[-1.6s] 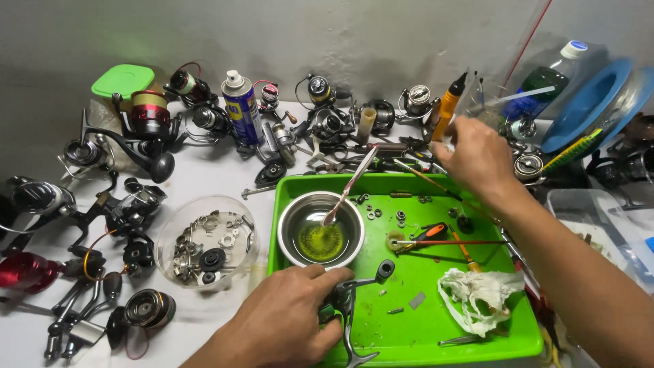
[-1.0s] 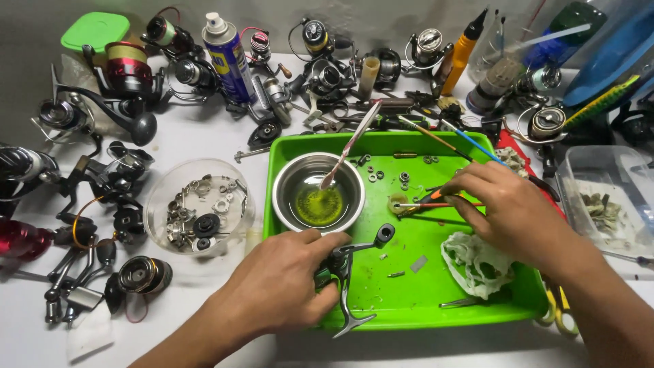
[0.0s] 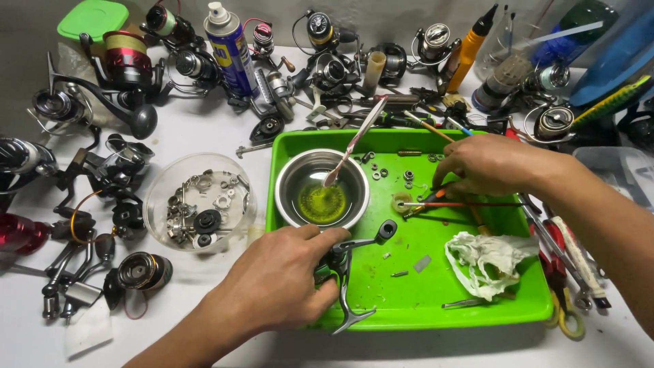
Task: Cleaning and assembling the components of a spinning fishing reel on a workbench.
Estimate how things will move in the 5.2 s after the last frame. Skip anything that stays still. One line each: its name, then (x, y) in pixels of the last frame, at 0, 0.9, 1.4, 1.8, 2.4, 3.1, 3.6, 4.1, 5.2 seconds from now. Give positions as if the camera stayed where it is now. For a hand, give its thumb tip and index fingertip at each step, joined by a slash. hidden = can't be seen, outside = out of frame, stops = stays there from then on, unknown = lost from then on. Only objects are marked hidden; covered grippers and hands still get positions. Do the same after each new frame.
spinning reel with green spool: (336, 262) (341, 265) (343, 270) (342, 269) (341, 274) (340, 277) (346, 270) (347, 259) (355, 279)
black and orange screwdriver: (433, 196) (516, 147) (453, 199) (441, 203) (466, 201) (487, 199) hidden hidden (452, 263)
left hand: (331, 281)/(346, 231) (336, 284)/(348, 235) (335, 288)/(349, 240) (334, 288)/(348, 241) (332, 292)/(339, 257) (330, 295)/(334, 268) (340, 286)/(352, 234) (344, 279)/(357, 227) (353, 299)/(370, 271)
right hand: (449, 193)/(435, 184) (527, 156)/(521, 133) (456, 210)/(441, 188) (439, 221)/(424, 195) (425, 237)/(435, 232) (414, 252)/(432, 255) (432, 231)/(439, 207) (419, 243)/(383, 215) (428, 241)/(399, 178)

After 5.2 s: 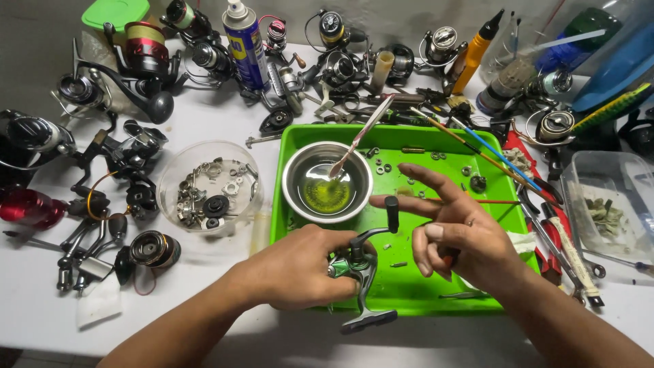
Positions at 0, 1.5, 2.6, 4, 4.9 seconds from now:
black and orange screwdriver: (448, 250) (462, 241) (457, 247) (475, 247) (468, 254)
left hand: (352, 284)/(370, 260) (343, 283)/(380, 273) (345, 284)/(378, 275) (342, 277)/(375, 270) (343, 274)/(373, 267)
right hand: (426, 230)/(401, 171) (447, 200)/(428, 169) (438, 199)/(418, 180) (467, 198)/(442, 167) (459, 202)/(437, 183)

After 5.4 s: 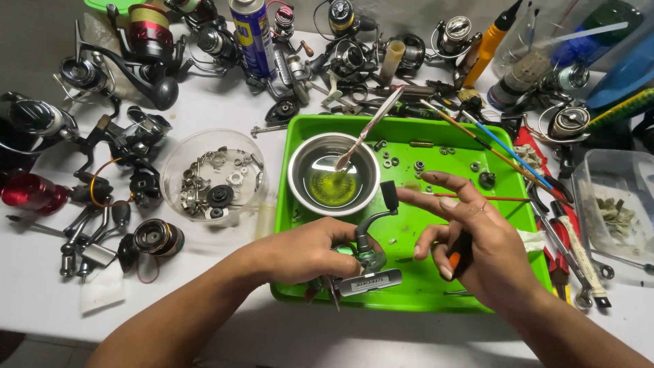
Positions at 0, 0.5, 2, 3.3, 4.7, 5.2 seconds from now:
right hand: (443, 201)/(424, 180) (450, 195)/(437, 180) (442, 202)/(418, 179) (448, 194)/(423, 176) (440, 195)/(416, 181) (460, 205)/(434, 191)

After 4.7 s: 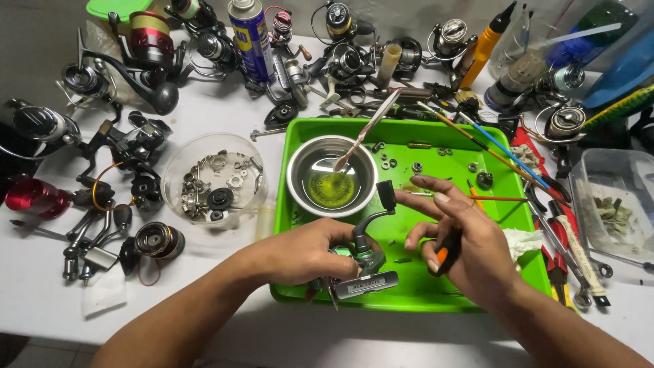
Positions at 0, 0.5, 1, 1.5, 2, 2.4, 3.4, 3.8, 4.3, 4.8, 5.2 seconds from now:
spinning reel with green spool: (360, 260) (358, 257) (359, 258) (359, 258) (358, 257) (357, 252) (358, 259) (368, 269) (371, 270) (370, 270) (369, 258)
black and orange screwdriver: (448, 248) (452, 254) (444, 251) (452, 244) (450, 247) (460, 208) (411, 234) stops
crumpled white tissue: (522, 244) (522, 244) (522, 244) (522, 244) (522, 244) (522, 244) (492, 265) (404, 229) (396, 234) (402, 246) (439, 235)
left hand: (350, 270)/(381, 262) (351, 270)/(378, 259) (351, 268)/(379, 258) (352, 270)/(379, 258) (350, 270)/(379, 258) (349, 267)/(377, 256) (349, 270)/(379, 261) (368, 288)/(375, 275) (373, 286)/(360, 273) (370, 282)/(349, 273) (365, 278)/(384, 230)
right hand: (437, 195)/(414, 182) (456, 205)/(431, 191) (442, 197)/(422, 179) (448, 199)/(424, 179) (445, 200)/(423, 179) (432, 209)/(424, 184) (506, 260)/(507, 251) (408, 232)/(401, 223) (397, 228)/(389, 228) (409, 236)/(391, 233) (446, 227)/(426, 197)

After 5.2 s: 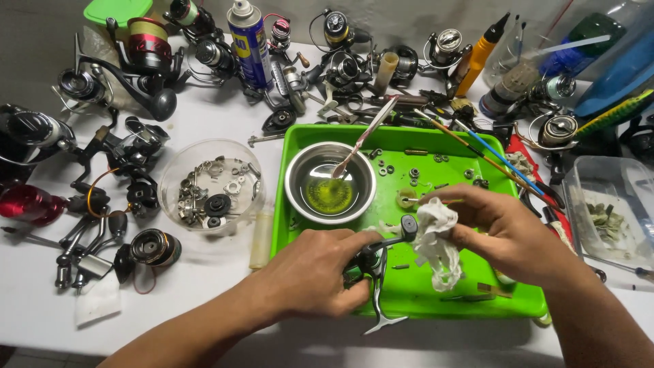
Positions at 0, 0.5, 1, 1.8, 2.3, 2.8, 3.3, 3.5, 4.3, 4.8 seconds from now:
spinning reel with green spool: (367, 265) (365, 261) (348, 237) (353, 260) (352, 267) (344, 273) (342, 262) (348, 263) (363, 212) (369, 220)
crumpled white tissue: (436, 241) (468, 217) (480, 245) stops
left hand: (363, 285)/(382, 236) (363, 282)/(378, 235) (353, 251)/(363, 217) (344, 210)/(369, 228) (362, 230)/(361, 240) (364, 238)/(341, 240) (348, 201)/(350, 213) (338, 197)/(351, 170) (343, 202)/(356, 176) (336, 197)/(330, 162)
right hand: (443, 233)/(423, 204) (495, 220)/(489, 195) (423, 264)/(413, 229) (418, 264)/(413, 252) (411, 270)/(406, 260) (411, 284)/(397, 273) (406, 272)/(400, 261) (412, 268)/(411, 249) (426, 238)/(423, 226) (430, 234)/(425, 224)

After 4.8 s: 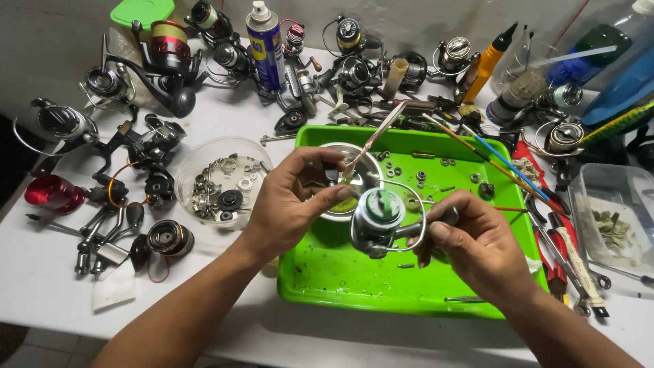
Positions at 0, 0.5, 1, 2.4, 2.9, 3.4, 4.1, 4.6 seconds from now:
spinning reel with green spool: (378, 218) (345, 250) (337, 259) (213, 38) (226, 67) (230, 86) (230, 102) (217, 95)
left hand: (347, 194)/(342, 160) (353, 204)/(361, 172) (345, 192)/(363, 176) (235, 60)/outside (204, 80)/(237, 34) (197, 86)/(225, 77) (214, 104)/(232, 89) (205, 108)/(217, 71)
right hand: (437, 232)/(433, 223) (407, 254)/(398, 246) (397, 261)/(391, 251) (295, 133)/(304, 87) (429, 194)/(436, 154) (455, 206)/(459, 168) (455, 211)/(458, 175) (471, 205)/(476, 170)

